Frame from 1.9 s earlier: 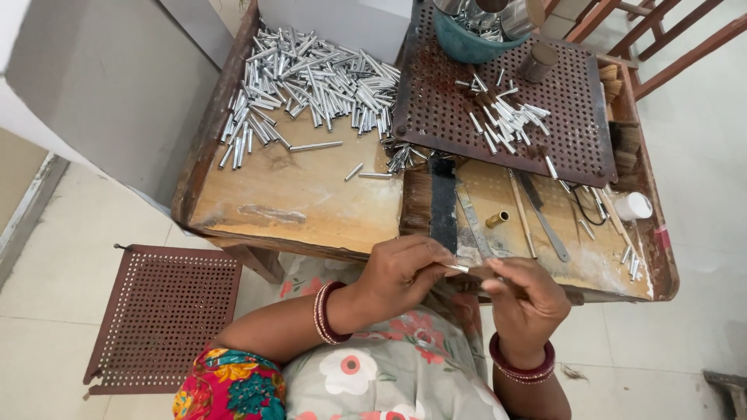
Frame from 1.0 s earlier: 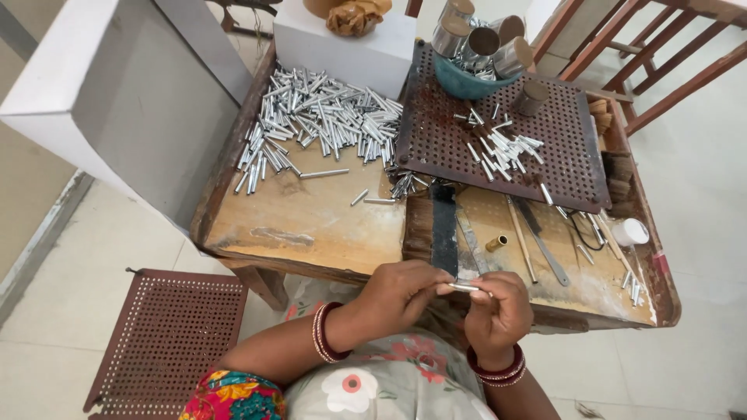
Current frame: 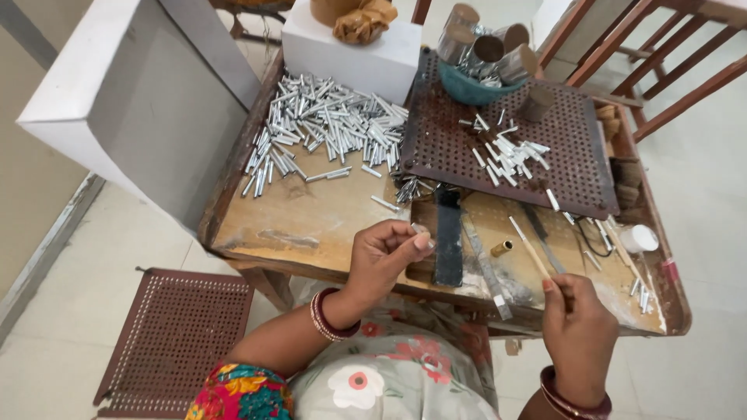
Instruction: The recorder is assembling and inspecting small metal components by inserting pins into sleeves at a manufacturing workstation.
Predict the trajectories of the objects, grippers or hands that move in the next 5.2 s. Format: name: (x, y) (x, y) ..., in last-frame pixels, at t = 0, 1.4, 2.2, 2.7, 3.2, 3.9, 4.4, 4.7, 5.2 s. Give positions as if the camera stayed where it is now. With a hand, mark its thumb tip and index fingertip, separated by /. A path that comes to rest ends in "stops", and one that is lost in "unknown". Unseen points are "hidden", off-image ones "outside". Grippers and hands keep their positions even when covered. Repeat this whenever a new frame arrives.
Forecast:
silver ferrule with brown bristles: (423, 237) (468, 302) (468, 301) (513, 321) (515, 340) (481, 305) (522, 226) hidden hidden
left hand: (420, 240)/(423, 238) (456, 289)/(459, 282) (468, 306)/(464, 313) (483, 346)/(485, 319) (466, 355)/(466, 332) (476, 309)/(476, 302) (424, 283)/(425, 225) (435, 274)/(426, 222) (404, 266)/(404, 235)
right hand: (544, 283)/(550, 281) (471, 311)/(473, 298) (465, 313)/(473, 307) (509, 333)/(520, 329) (520, 348)/(519, 338) (469, 327)/(479, 306) (505, 213)/(509, 208) (456, 281)/(465, 271) (428, 277)/(432, 277)

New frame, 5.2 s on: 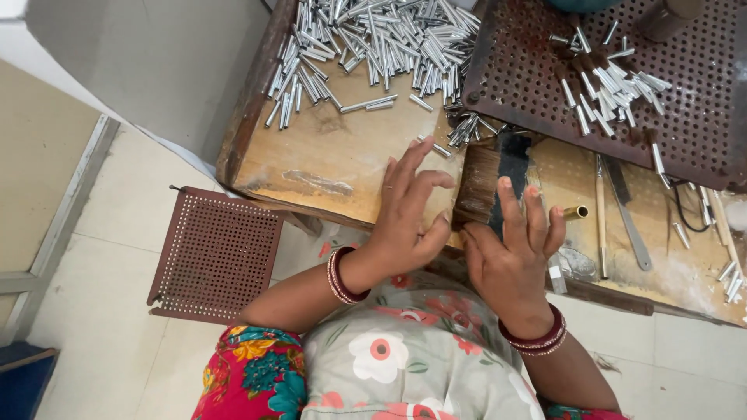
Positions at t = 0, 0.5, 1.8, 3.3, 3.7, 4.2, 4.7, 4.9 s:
short brass tube: (574, 213) (574, 213) (574, 213) (574, 213) (574, 213) (598, 209) stops
tuft of brown bristles: hidden (468, 222) (530, 265) hidden hidden hidden hidden hidden
left hand: (441, 216)/(446, 181) (462, 228)/(460, 219) (519, 256)/(508, 259) (545, 194)/(610, 136) (505, 186)/(507, 133) (477, 148)/(468, 145) (472, 155)/(465, 151) (469, 160)/(462, 152)
right hand: (468, 230)/(472, 229) (474, 222)/(482, 223) (515, 292)/(537, 248) (531, 252)/(587, 198) (565, 225)/(632, 187) (568, 204)/(586, 198) (570, 202)/(587, 204) (565, 206)/(586, 213)

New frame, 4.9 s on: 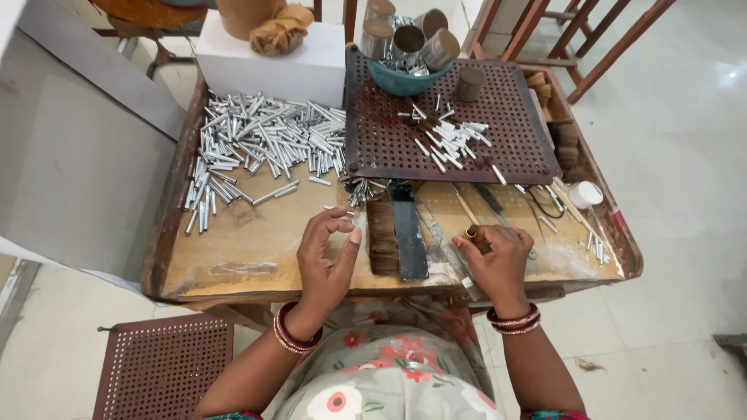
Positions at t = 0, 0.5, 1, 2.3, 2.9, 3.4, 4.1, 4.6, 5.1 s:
short brass tube: (477, 238) (478, 239) (476, 235) (442, 243) stops
tuft of brown bristles: hidden (474, 234) (473, 233) (441, 277) (454, 272) (442, 284) (446, 298) (434, 286) hidden
silver metal ferrule: (335, 209) (335, 209) (335, 209) (335, 209) (378, 246) (422, 284) (417, 290) (412, 288) (416, 296)
left hand: (356, 233)/(349, 228) (353, 240)/(345, 235) (353, 240)/(346, 234) (436, 274)/(435, 282) (325, 221)/(329, 207) (415, 288)/(415, 274) (408, 293)/(412, 280) (410, 292)/(406, 281) (414, 301)/(413, 286)
right hand: (455, 241)/(472, 242) (454, 242)/(468, 241) (458, 240)/(472, 235) (443, 285)/(449, 271) (461, 267)/(464, 265) (454, 281)/(448, 278) (428, 308)/(432, 283) (433, 329)/(436, 266) (427, 299)/(433, 282)

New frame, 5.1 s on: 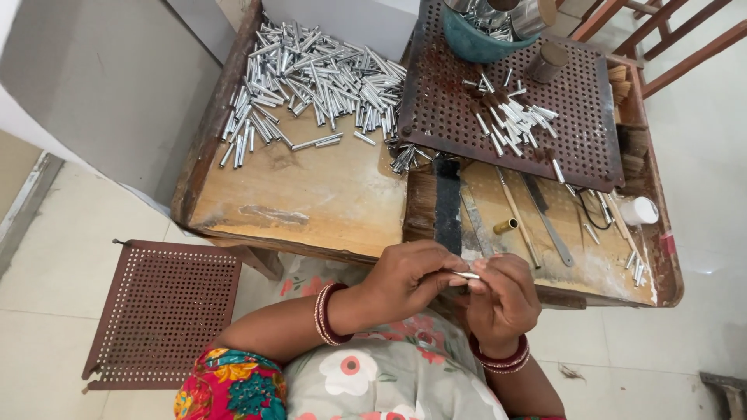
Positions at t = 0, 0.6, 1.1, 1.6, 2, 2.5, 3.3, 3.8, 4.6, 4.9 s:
metal-tipped wooden stick: (519, 218) (519, 218) (509, 209) (475, 266) (517, 232) (533, 212) stops
tuft of brown bristles: hidden hidden hidden hidden hidden hidden (452, 265) (460, 250) (462, 269) (390, 205)
silver metal ferrule: (467, 275) (477, 242) (420, 215) (431, 222) (432, 223) (469, 272) (471, 288) (475, 215) stops
left hand: (457, 279)/(461, 264) (418, 220)/(422, 203) (415, 215)/(418, 216) (424, 218)/(426, 217) (434, 229)/(431, 230) (457, 270)/(457, 257) (438, 247)/(446, 252) (450, 244)/(455, 249) (449, 258)/(447, 261) (369, 202)/(376, 212)
right hand: (473, 281)/(480, 265) (479, 256)/(485, 244) (525, 229)/(532, 230) (487, 279)/(496, 271) (534, 255)/(534, 249) (466, 282)/(473, 268) (473, 294)/(478, 287) (445, 270)/(468, 249) (480, 273)/(479, 266) (536, 250)/(558, 240)

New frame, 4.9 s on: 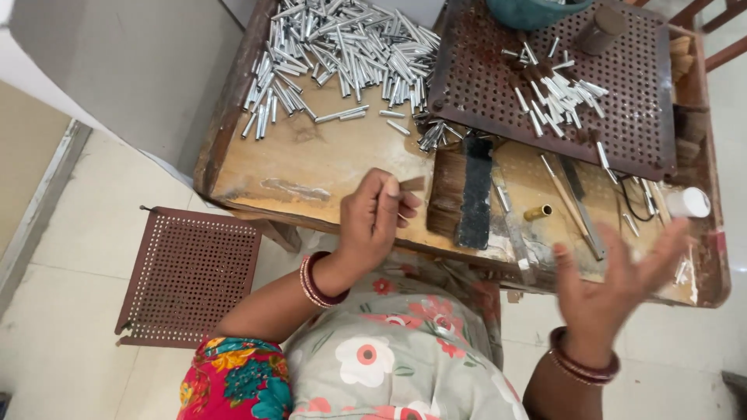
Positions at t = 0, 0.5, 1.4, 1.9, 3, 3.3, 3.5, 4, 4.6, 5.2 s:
short brass tube: (538, 212) (538, 212) (538, 212) (538, 212) (538, 212) (541, 208) (541, 208) (540, 210) (554, 204) (557, 204)
tuft of brown bristles: (411, 184) (442, 222) (458, 237) (458, 239) (561, 224) (543, 211) (544, 215) (546, 209) (548, 201) (554, 202)
left hand: (389, 180)/(396, 191) (434, 212)/(425, 222) (454, 239)/(445, 232) (450, 230)/(447, 242) (491, 217)/(482, 199) (530, 220)/(564, 158) (529, 213)/(563, 169) (522, 215)/(565, 133) (442, 168)/(429, 162) (436, 172)/(431, 169)
right hand: (566, 241)/(591, 232) (447, 233)/(456, 240) (468, 242)/(470, 238) (466, 247)/(473, 236) (570, 227)/(567, 224) (554, 207)/(553, 207) (548, 210)/(548, 209) (521, 246)/(570, 196) (529, 205)/(541, 202) (532, 202)/(548, 202)

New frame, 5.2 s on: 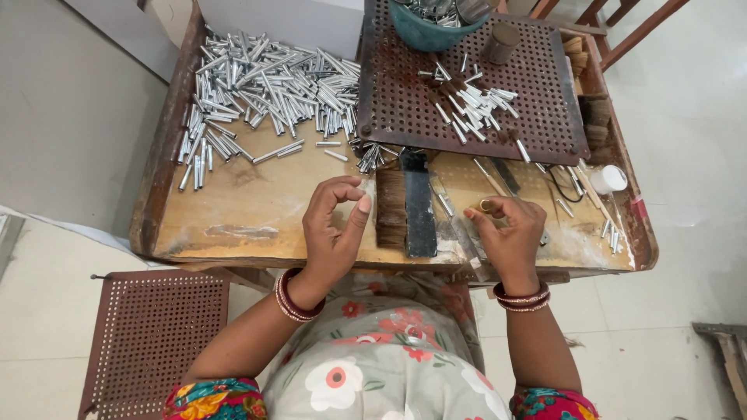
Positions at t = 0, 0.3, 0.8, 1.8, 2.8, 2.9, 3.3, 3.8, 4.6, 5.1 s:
metal-tipped wooden stick: (496, 187) (496, 187) (496, 187) (496, 187) (496, 187) (496, 187) (496, 187) (496, 187) (496, 187) (496, 210)
short brass tube: (488, 207) (487, 205) (478, 209) (464, 209) stops
tuft of brown bristles: (486, 204) (483, 202) (485, 202) (449, 249) (454, 255) (456, 258) (451, 263) (446, 261) hidden hidden
silver metal ferrule: (336, 155) (336, 155) (336, 155) (336, 155) (440, 252) (442, 256) (441, 262) (434, 258) (431, 257) (388, 211)
left hand: (365, 199)/(361, 196) (365, 200)/(359, 195) (367, 204)/(360, 197) (443, 247)/(439, 254) (426, 256)/(431, 244) (425, 258)/(431, 247) (426, 264)/(432, 253) (417, 259)/(418, 252) (421, 263)/(422, 244) (383, 216)/(385, 214)
right hand: (466, 208)/(480, 206) (466, 210)/(479, 207) (488, 194)/(490, 195) (450, 252)/(458, 246) (471, 255)/(464, 249) (469, 258)/(463, 253) (455, 261)/(458, 256) (445, 296)/(461, 233) (441, 273)/(442, 256) (505, 225)/(509, 226)

